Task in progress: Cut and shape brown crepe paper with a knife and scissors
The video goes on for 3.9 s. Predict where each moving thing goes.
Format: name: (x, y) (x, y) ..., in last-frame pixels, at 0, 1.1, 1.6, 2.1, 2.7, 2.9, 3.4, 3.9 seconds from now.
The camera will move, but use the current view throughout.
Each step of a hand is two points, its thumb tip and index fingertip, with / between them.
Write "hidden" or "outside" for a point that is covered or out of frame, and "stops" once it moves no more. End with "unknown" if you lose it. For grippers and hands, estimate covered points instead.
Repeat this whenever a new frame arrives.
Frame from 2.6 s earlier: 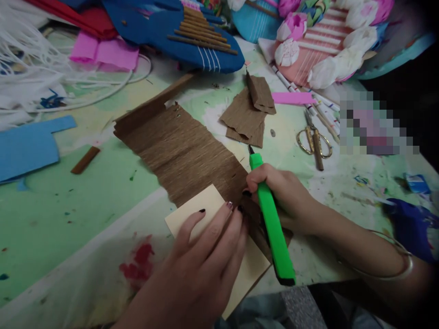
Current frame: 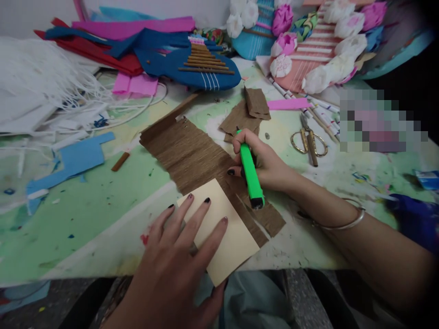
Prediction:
cream paper card: (217, 228) (225, 223) (226, 222) stops
left hand: (224, 271)/(229, 224) (235, 269)/(236, 219) (238, 271)/(236, 218) (237, 268)/(238, 217) (242, 269)/(239, 216) (241, 267)/(239, 216) (242, 271)/(236, 214) (243, 271)/(236, 216)

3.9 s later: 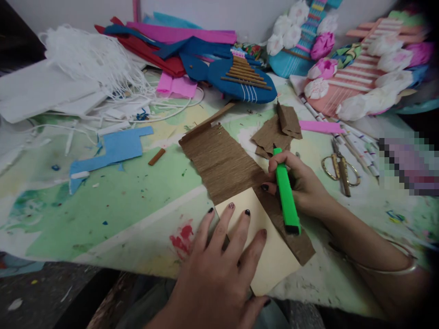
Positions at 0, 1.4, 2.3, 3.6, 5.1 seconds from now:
green utility knife: (285, 192) (284, 173) (275, 175) (284, 167) (282, 177)
left hand: (270, 297)/(266, 234) (268, 245)/(256, 209) (267, 245)/(257, 210) (242, 235)/(244, 211) (241, 236)/(245, 214)
right hand: (263, 190)/(272, 174) (240, 203)/(226, 186) (239, 207)/(222, 190) (249, 192)/(234, 174) (243, 205)/(228, 191)

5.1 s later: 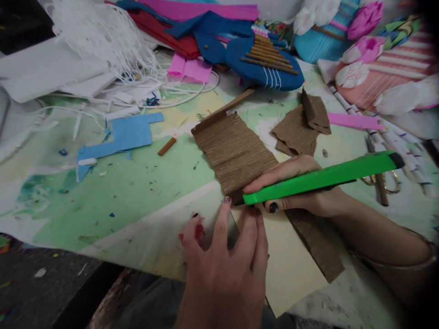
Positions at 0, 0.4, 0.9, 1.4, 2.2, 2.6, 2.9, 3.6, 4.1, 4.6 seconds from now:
green utility knife: (321, 179) (330, 175) (337, 172) (338, 173) (343, 169) (347, 168) (348, 167) (357, 164) (358, 162) (359, 159)
right hand: (265, 208)/(247, 190) (268, 205)/(253, 188) (276, 205)/(260, 185) (278, 203)/(261, 186) (285, 200)/(269, 183) (290, 199)/(272, 183) (295, 199)/(275, 181) (301, 194)/(286, 176) (304, 192)/(289, 176) (308, 191)/(291, 173)

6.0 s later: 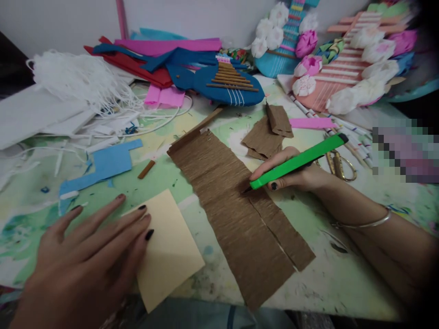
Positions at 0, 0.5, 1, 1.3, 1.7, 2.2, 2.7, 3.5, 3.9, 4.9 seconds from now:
green utility knife: (298, 162) (298, 163) (299, 161) (301, 161) (302, 160) (308, 151) (317, 290) outside outside (309, 206)
left hand: (138, 236)/(151, 223) (231, 231)/(238, 198) (231, 233)/(241, 197) (230, 235)/(242, 197) (232, 235)/(242, 197) (227, 231)/(239, 197) (217, 202)/(228, 189) (214, 195)/(208, 201) (216, 192)/(210, 199) (219, 186)/(216, 195)
right hand: (269, 192)/(253, 178) (268, 193)/(253, 179) (268, 191)/(253, 178) (268, 190)/(253, 178) (270, 190)/(255, 177) (285, 174)/(265, 164) (304, 257)/(265, 229) (283, 314)/(257, 291) (288, 311)/(264, 297) (275, 172)/(278, 183)

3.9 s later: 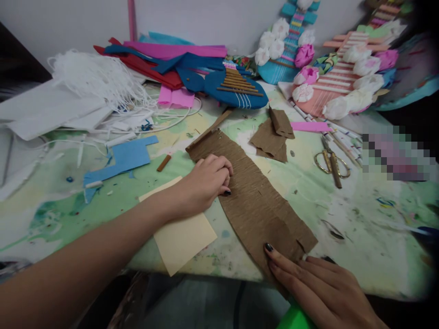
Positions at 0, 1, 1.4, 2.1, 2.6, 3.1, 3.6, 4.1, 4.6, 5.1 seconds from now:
green utility knife: (295, 320) (311, 197) (314, 173) stops
large brown crepe paper sheet: (247, 190) (246, 179) (243, 175) (251, 205) (256, 220) stops
left hand: (229, 185)/(224, 190) (235, 178)/(232, 186) (237, 177)/(234, 184) (276, 193)/(274, 185) (274, 204)/(274, 204) (272, 204)/(271, 206) (272, 203)/(273, 205) (272, 205)/(273, 206) (272, 203)/(271, 204) (271, 210)/(270, 209)
right hand: (300, 277)/(276, 272) (283, 166)/(285, 176) (252, 177)/(268, 183) (276, 188)/(280, 198) (285, 204)/(287, 212) (280, 207)/(291, 213) (279, 203)/(290, 211) (279, 205)/(286, 211) (279, 202)/(289, 208) (279, 210)/(279, 211)

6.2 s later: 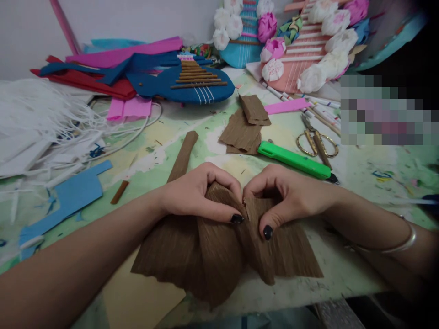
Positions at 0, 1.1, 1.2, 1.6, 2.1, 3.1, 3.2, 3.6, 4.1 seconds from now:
left hand: (241, 220)/(237, 216) (245, 226)/(244, 201) (246, 227)/(245, 202) (245, 225)/(243, 202) (247, 215)/(246, 194) (251, 233)/(252, 203) (250, 233)/(252, 203) (248, 231)/(248, 201) (247, 234)/(251, 205)
right hand: (259, 239)/(255, 227) (254, 227)/(245, 230) (255, 228)/(244, 231) (256, 228)/(244, 230) (261, 237)/(247, 224) (258, 237)/(250, 238) (258, 236)/(248, 236) (262, 240)/(250, 235) (261, 240)/(250, 237)

